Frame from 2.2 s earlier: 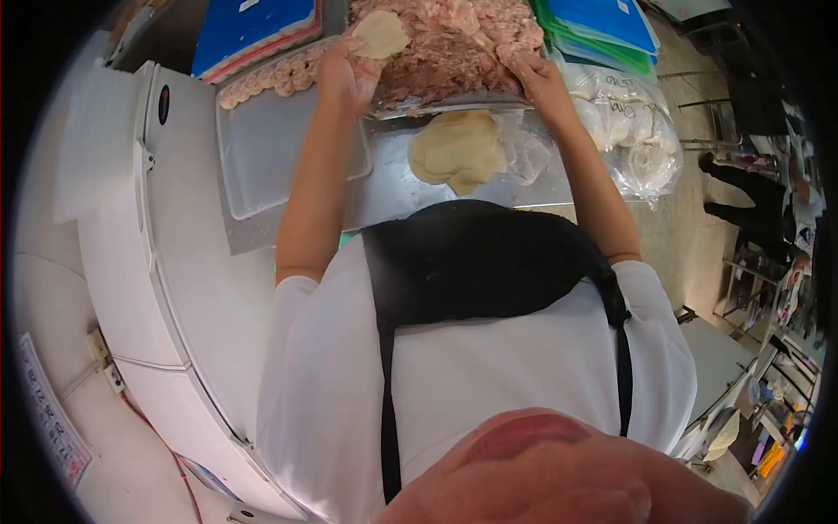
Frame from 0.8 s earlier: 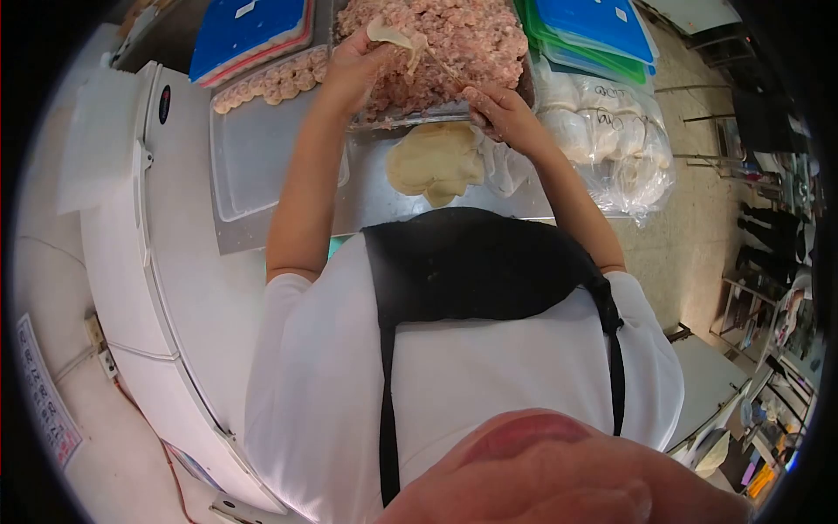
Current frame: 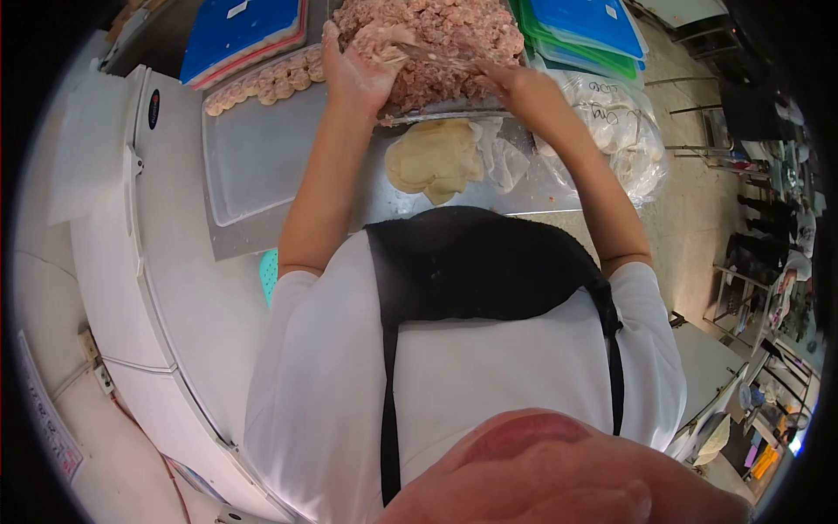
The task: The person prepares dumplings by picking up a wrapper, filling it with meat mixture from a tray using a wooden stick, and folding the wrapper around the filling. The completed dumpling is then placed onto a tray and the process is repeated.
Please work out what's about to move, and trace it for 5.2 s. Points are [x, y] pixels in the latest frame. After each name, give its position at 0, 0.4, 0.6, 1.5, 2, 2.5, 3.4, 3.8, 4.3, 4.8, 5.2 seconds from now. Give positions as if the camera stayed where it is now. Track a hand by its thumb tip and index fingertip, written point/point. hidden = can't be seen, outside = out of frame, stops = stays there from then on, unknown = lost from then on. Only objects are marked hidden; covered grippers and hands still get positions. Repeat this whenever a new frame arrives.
wooden stick: [443, 58] [428, 49] [465, 50] [476, 45] [489, 58] [401, 78] [454, 104] [437, 109] hidden hidden hidden
dumpling wrapper / dumpling: [382, 46] [374, 47] [385, 41] [409, 47] [432, 62] [330, 75] [250, 93] stops
dumpling wrapper / dumpling: hidden hidden hidden hidden hidden hidden hidden hidden hidden [423, 157] [408, 146]
left hand: [333, 23]/[383, 16] [339, 27]/[377, 18] [346, 22]/[378, 13] [427, 60]/[412, 35] [452, 72]/[444, 42] [360, 90]/[345, 70] [262, 97]/[243, 73] [222, 107]/[211, 93] [452, 175]/[452, 160] [423, 155]/[422, 144] [397, 138]/[399, 132]
right hand: [489, 85]/[490, 79] [504, 77]/[482, 54] [508, 61]/[503, 55] [516, 61]/[504, 46] [542, 71]/[530, 57] [447, 99]/[444, 89] [483, 116]/[490, 116] [475, 120]/[476, 119] [497, 95]/[499, 93] [500, 84]/[507, 81] [485, 80]/[493, 78]

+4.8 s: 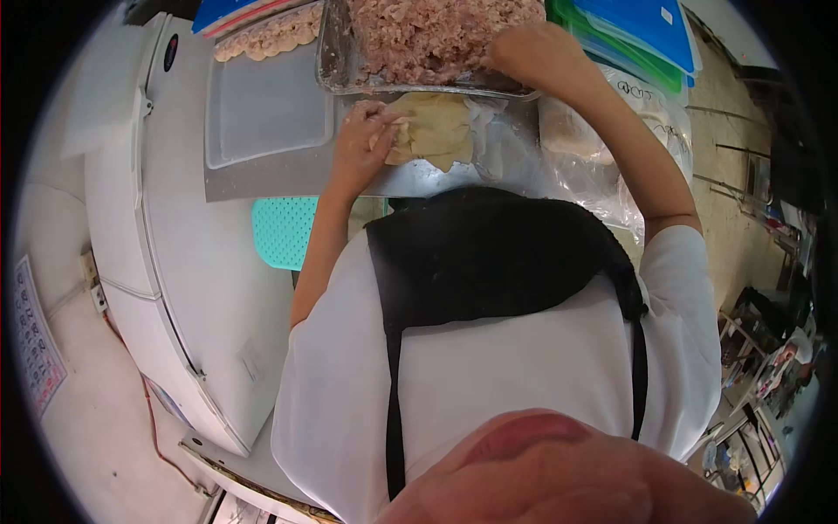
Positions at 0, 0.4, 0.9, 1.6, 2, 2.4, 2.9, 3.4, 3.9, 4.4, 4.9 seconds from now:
wooden stick: hidden hidden [399, 51] [386, 71] [392, 55] [402, 30] [423, 43] [484, 15] [478, 5] [474, 39] [491, 27]
dumpling wrapper / dumpling: [397, 131] [381, 117] [364, 127] [364, 108] [347, 75] [342, 13] [354, 28] outside [385, 6] [404, 16] [395, 16]
left hand: [396, 128]/[398, 117] [370, 108]/[375, 102] [354, 105]/[362, 107] [353, 98]/[356, 88] [327, 75]/[336, 58] [284, 6]/outside [294, 13]/outside outside [410, 11]/outside [438, 33]/[444, 0] [425, 25]/outside
right hand: [497, 61]/[509, 59] [481, 55]/[494, 54] [427, 52]/[432, 44] [402, 77]/[415, 79] [391, 80]/[398, 78] [401, 42]/[416, 46] [473, 66]/[461, 46] [534, 46]/[525, 51] [523, 29]/[515, 8] [514, 60]/[505, 51] [533, 46]/[532, 39]

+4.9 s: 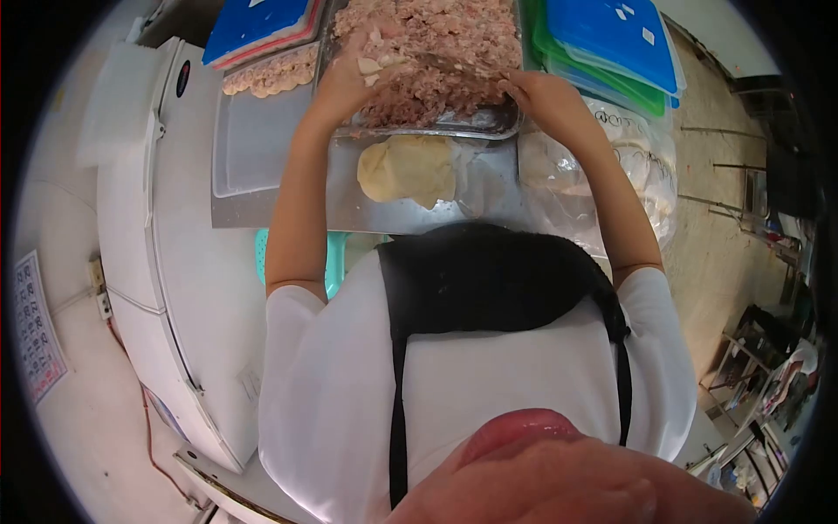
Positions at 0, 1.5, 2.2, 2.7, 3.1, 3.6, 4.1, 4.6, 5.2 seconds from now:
wooden stick: [465, 69] [470, 63] [442, 64] [438, 59] [322, 99] [390, 100] [365, 115] [362, 96] [453, 43]
dumpling wrapper / dumpling: [373, 65] [360, 53] [379, 58] [368, 78] [278, 102] [232, 111] [243, 91] hidden hidden
left hand: [400, 74]/[382, 31] [306, 33]/[370, 24] [410, 71]/[394, 44] [381, 90]/[373, 60] [299, 110]/[290, 89] [241, 117]/[227, 99] [252, 92]/[230, 72] [197, 87]/[249, 56] [397, 156]/[397, 139]
right hand: [504, 85]/[505, 77] [514, 79]/[510, 70] [498, 89]/[491, 74] [498, 88]/[495, 73] [377, 118]/[385, 104] [401, 131]/[404, 124] [376, 150]/[384, 141] [375, 127]/[384, 105] [481, 64]/[482, 59]

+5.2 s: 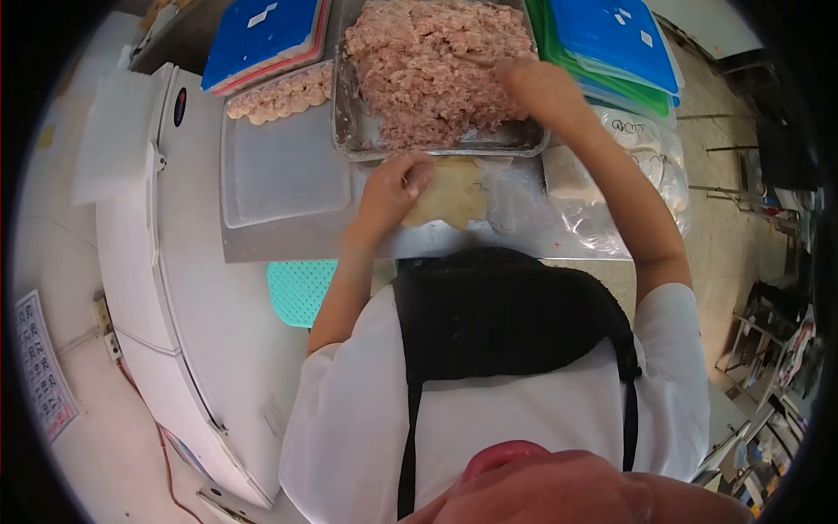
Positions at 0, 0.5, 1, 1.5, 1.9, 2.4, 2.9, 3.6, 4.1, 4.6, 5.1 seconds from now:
wooden stick: [479, 60] hidden hidden hidden [404, 86] [430, 78] [457, 104] [494, 102] [512, 85] [492, 104] [423, 130]
dumpling wrapper / dumpling: hidden [437, 182] [391, 183] [311, 164] [345, 103] [383, 89] [394, 95] [423, 95] [424, 82] [430, 86] [379, 117]
left hand: [431, 179]/[428, 161] [440, 192]/[441, 177] [366, 176]/[390, 165] [296, 157]/[308, 141] [298, 96]/[338, 78] [311, 79]/[372, 64] [326, 83]/[386, 64] [451, 110]/[439, 61] [456, 102]/[437, 68] [463, 106]/[454, 72] [412, 142]/[407, 100]
right hand: [509, 81]/[509, 76] [533, 95]/[534, 94] [473, 96]/[475, 95] [423, 151]/[434, 147] [415, 104]/[419, 117] [472, 105]/[473, 94] [514, 120]/[500, 102] [550, 135]/[552, 128] [553, 96]/[547, 88] [538, 127]/[529, 104] [500, 157]/[493, 138]

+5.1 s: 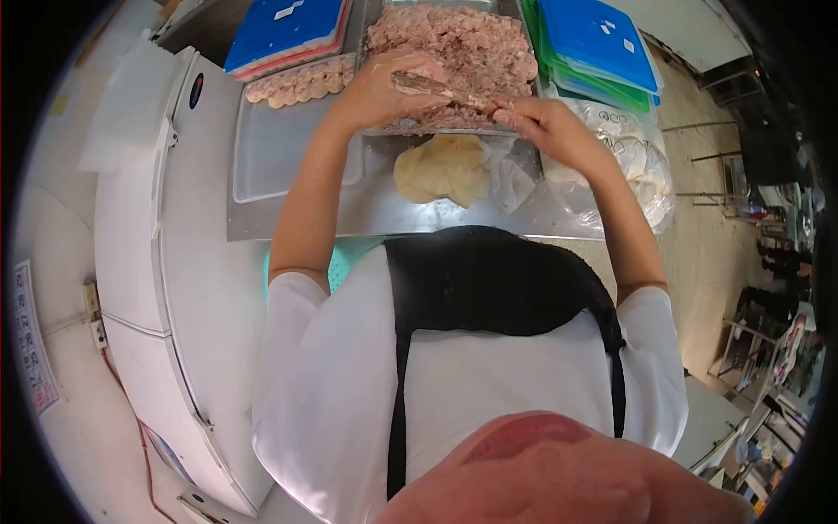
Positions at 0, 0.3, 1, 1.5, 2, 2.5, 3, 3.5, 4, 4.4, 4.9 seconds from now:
wooden stick: [448, 92] [388, 93] [470, 147] [498, 130] [490, 98] hidden hidden hidden hidden [417, 120] [423, 83]
dumpling wrapper / dumpling: [412, 79] [352, 83] [260, 107] [265, 97] hidden hidden hidden hidden hidden hidden hidden
dumpling wrapper / dumpling: hidden hidden hidden hidden hidden [404, 135] [373, 127] [329, 114] [282, 141] [315, 137] [371, 75]
left hand: [439, 100]/[436, 69] [368, 105]/[361, 79] [267, 113]/[251, 95] [278, 107]/[270, 79] [465, 198]/[472, 177] [399, 126]/[402, 119] [364, 116]/[367, 110] [322, 126]/[310, 125] [257, 132]/[268, 117] [290, 134]/[300, 117] [333, 71]/[358, 55]
right hand: [511, 114]/[504, 102] [452, 109]/[454, 98] [481, 186]/[481, 178] [517, 139]/[534, 143] [520, 98]/[531, 97] [488, 112]/[497, 113] [477, 130]/[489, 127] [421, 126]/[430, 123] [445, 103]/[457, 100] [430, 122]/[441, 123] [462, 97]/[456, 87]

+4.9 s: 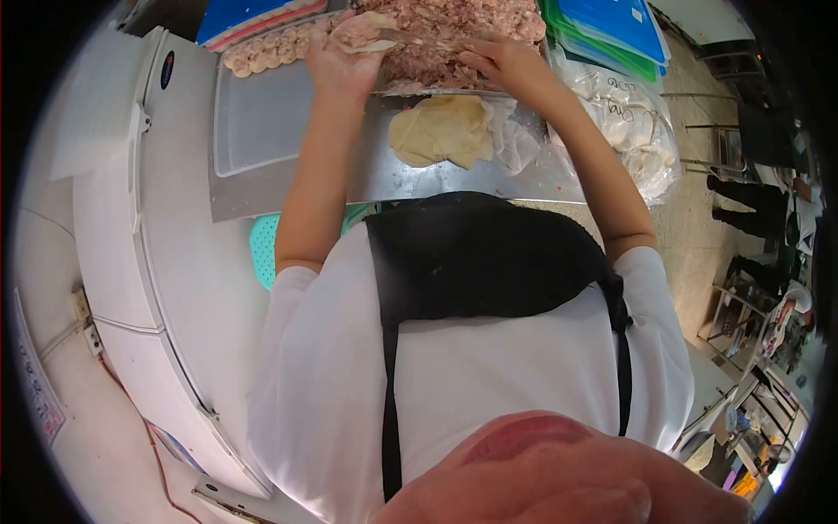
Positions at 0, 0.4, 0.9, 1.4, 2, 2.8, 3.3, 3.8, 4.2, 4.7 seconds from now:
wooden stick: [426, 41] [439, 39] [443, 35] [475, 43] [529, 43] [344, 51] [429, 85] [424, 82] [474, 61] [455, 85]
dumpling wrapper / dumpling: [364, 33] [350, 44] [368, 33] [439, 31] [455, 27] [276, 64] [216, 83] [223, 76] [222, 70] [243, 63]
left hand: [321, 30]/[349, 12] [326, 30]/[340, 17] [344, 13]/[365, 4] [441, 44]/[450, 14] [473, 45]/[451, 8] [323, 72]/[312, 39] [230, 87]/[218, 74] [229, 82]/[223, 72] [231, 76]/[224, 61] [461, 137]/[461, 123]
right hand: [470, 56]/[462, 45] [491, 57]/[484, 48] [503, 51]/[492, 36] [536, 73]/[537, 71] [566, 56]/[562, 50] [410, 71]/[409, 55] [441, 104]/[445, 93] [438, 104]/[440, 90] [506, 60]/[517, 63] [485, 93]/[490, 89]

